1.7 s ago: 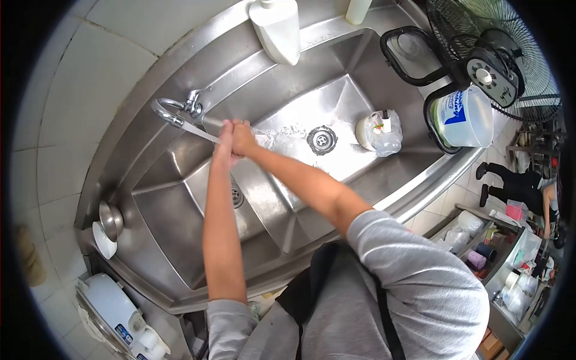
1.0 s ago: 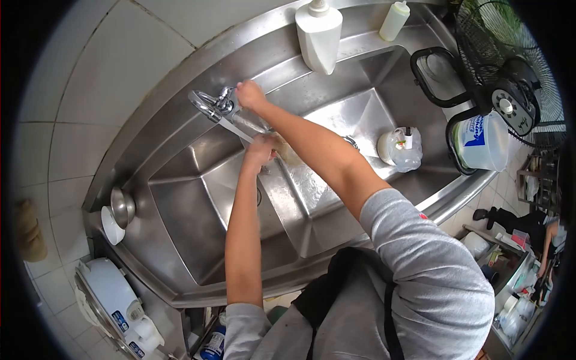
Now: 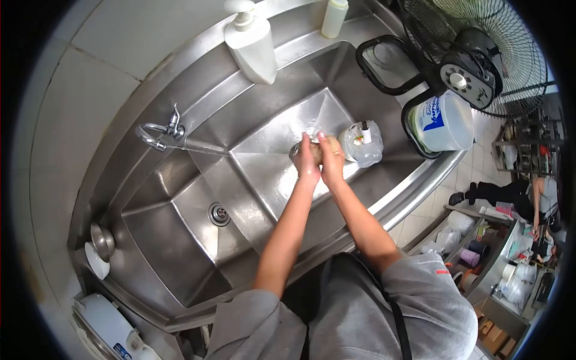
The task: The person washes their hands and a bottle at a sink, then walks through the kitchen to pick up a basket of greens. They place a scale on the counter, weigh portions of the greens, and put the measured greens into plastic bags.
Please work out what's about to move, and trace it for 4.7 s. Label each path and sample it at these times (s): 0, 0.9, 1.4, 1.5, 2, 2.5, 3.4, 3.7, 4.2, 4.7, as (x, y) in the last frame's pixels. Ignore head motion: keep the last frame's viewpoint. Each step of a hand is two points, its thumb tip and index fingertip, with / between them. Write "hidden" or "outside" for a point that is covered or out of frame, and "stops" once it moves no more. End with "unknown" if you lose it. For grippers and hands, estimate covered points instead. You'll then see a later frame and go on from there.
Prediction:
tan cleaning cloth: (319, 150) (305, 185) (260, 196) (214, 213) (177, 258) (149, 296) hidden hidden hidden hidden
translucent plastic pitcher: (360, 144) (360, 144) (360, 144) (360, 144) (360, 144) (357, 146) (412, 191) (488, 218) (503, 202) (519, 175)
wad of plastic bags and food scraps: (365, 141) (365, 141) (365, 141) (365, 141) (365, 141) (363, 140) (442, 188) (504, 218) (512, 200) (525, 178)
left hand: (302, 134)/(311, 135) (337, 181)/(334, 182) (297, 187)/(295, 185) (252, 202)/(250, 201) (148, 291)/(139, 286) (171, 278)/(166, 270) (292, 214)/(294, 198) (417, 205)/(419, 196) (487, 184)/(487, 181) (515, 146)/(514, 147)
right hand: (320, 135)/(317, 137) (280, 179)/(286, 184) (262, 178)/(269, 173) (272, 173)/(275, 166) (332, 129)/(333, 124) (347, 159)/(350, 155) (425, 232)/(427, 231) (489, 251)/(491, 253) (505, 214)/(505, 212) (520, 181)/(520, 180)

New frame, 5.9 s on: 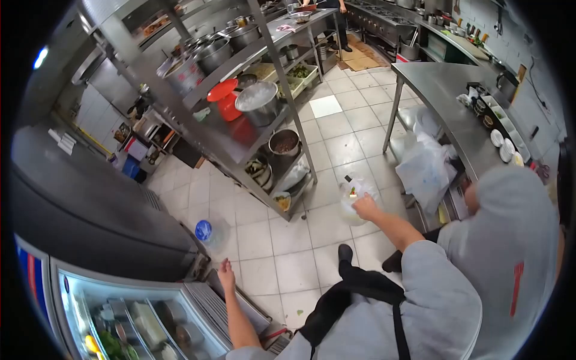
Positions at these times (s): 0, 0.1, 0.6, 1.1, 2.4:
translucent plastic pitcher: (356, 202) (358, 187) (360, 122) (363, 80) (361, 20)
wad of plastic bags and food scraps: (358, 191) (360, 176) (366, 112) (366, 73) (362, 17)
left hand: (230, 262)/(230, 259) (240, 241)/(241, 239) (291, 193)/(291, 199) (309, 123)/(308, 128) (360, 18)/(358, 17)
right hand: (359, 206)/(359, 207) (360, 187)/(360, 187) (362, 121)/(363, 120) (363, 75)/(363, 75) (363, 16)/(363, 17)

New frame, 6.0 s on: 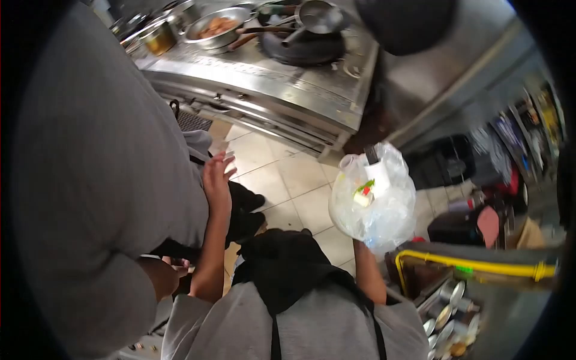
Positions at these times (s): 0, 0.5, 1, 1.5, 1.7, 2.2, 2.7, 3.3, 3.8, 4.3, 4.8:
translucent plastic pitcher: hidden hidden hidden (129, 156) (144, 163) (144, 163) (137, 162) (146, 164) (146, 165) (131, 154) (127, 165)
wad of plastic bags and food scraps: hidden hidden hidden hidden (160, 179) (162, 178) (159, 178) (166, 180) (170, 187) stops
left hand: (217, 159)/(220, 153) (212, 145)/(215, 140) (187, 114)/(156, 135) (123, 165)/(131, 156) (136, 174)/(147, 168) (136, 174)/(146, 168) (130, 174)/(136, 176) (140, 175)/(143, 179) (140, 175)/(143, 180) (124, 169)/(131, 170) (123, 176)/(127, 184)

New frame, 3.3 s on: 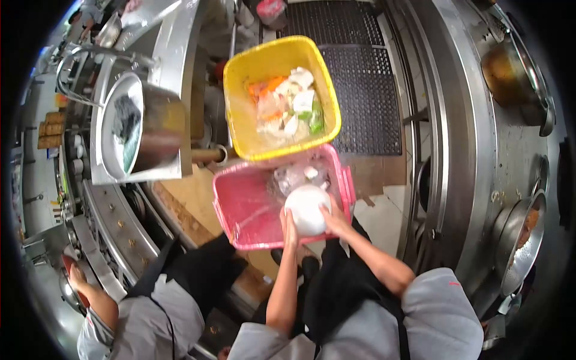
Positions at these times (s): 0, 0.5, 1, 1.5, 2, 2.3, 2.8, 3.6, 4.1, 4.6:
translucent plastic pitcher: (308, 209) (305, 216) (306, 220) (285, 267) (208, 267) (163, 256) (125, 227) (93, 157) (134, 109) (129, 60)
wad of plastic bags and food scraps: (302, 176) (297, 189) (297, 189) (297, 189) (297, 189) (297, 189) hidden hidden hidden hidden
left hand: (285, 212)/(283, 206) (285, 222)/(282, 216) (273, 252)/(281, 242) (264, 292)/(258, 273) (159, 320)/(157, 311) (126, 320)/(124, 310) (80, 290)/(78, 284) (48, 195)/(49, 193) (96, 120)/(98, 120) (96, 141)/(97, 144)
right hand: (321, 205)/(329, 192) (321, 213)/(327, 202) (343, 217)/(341, 211) (316, 254)/(311, 245) (219, 258)/(222, 259) (169, 250)/(173, 251) (125, 216)/(130, 217) (95, 146)/(96, 146) (134, 109)/(135, 111) (129, 64)/(130, 66)

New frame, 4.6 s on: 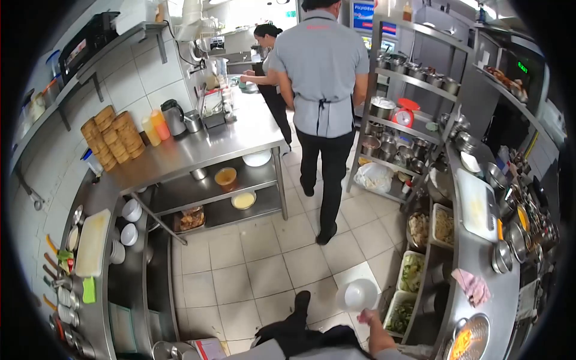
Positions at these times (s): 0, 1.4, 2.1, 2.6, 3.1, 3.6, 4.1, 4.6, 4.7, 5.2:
translucent plastic pitcher: (358, 296) (317, 114) (304, 98) (297, 89) (269, 82) (252, 70) (241, 52) (258, 54) stops
left hand: (223, 354)/(222, 358) (309, 109)/(308, 115) (304, 98)/(306, 100) (298, 89)/(300, 90) (271, 81)/(273, 82) (251, 71)/(252, 73) (232, 66)/(232, 68) (220, 68)/(220, 69) (220, 66)/(220, 67) (226, 60)/(227, 61)
right hand: (362, 308)/(360, 311) (332, 105)/(334, 107) (333, 98)/(334, 99) (344, 101)/(347, 101) (284, 70)/(280, 68) (258, 66)/(257, 65) (244, 54)/(245, 54) (254, 53)/(254, 54) (257, 54)/(258, 54) (253, 53)/(254, 53)

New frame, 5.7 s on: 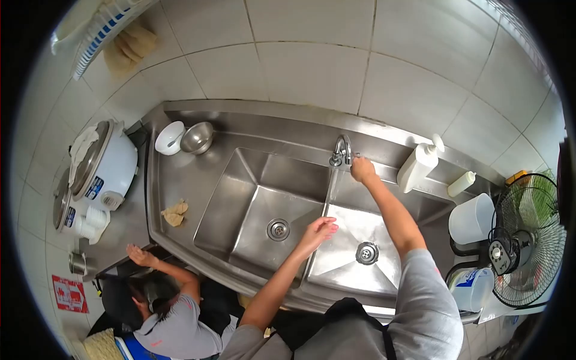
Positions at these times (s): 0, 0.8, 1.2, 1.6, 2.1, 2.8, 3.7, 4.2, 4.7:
tan cleaning cloth: (175, 213) (175, 213) (175, 213) (175, 213) (176, 213) (199, 174) (198, 187) hidden hidden
small steel bowl: (197, 138) (197, 138) (197, 138) (197, 138) (197, 138) (197, 137) (204, 143) (402, 314) outside
left hand: (330, 220)/(335, 219) (349, 177)/(353, 175) (350, 190)/(351, 191) (322, 190)/(312, 179) (161, 201)/(163, 197) (187, 146)/(189, 153) (183, 154)/(184, 154) (344, 283)/(360, 265) outside/(459, 359)
right hand: (353, 164)/(355, 160) (354, 160)/(355, 157) (354, 144)/(353, 146) (319, 178)/(311, 178) (179, 211)/(175, 207) (203, 183)/(199, 179) (211, 175)/(225, 165) (421, 324)/(430, 316) outside

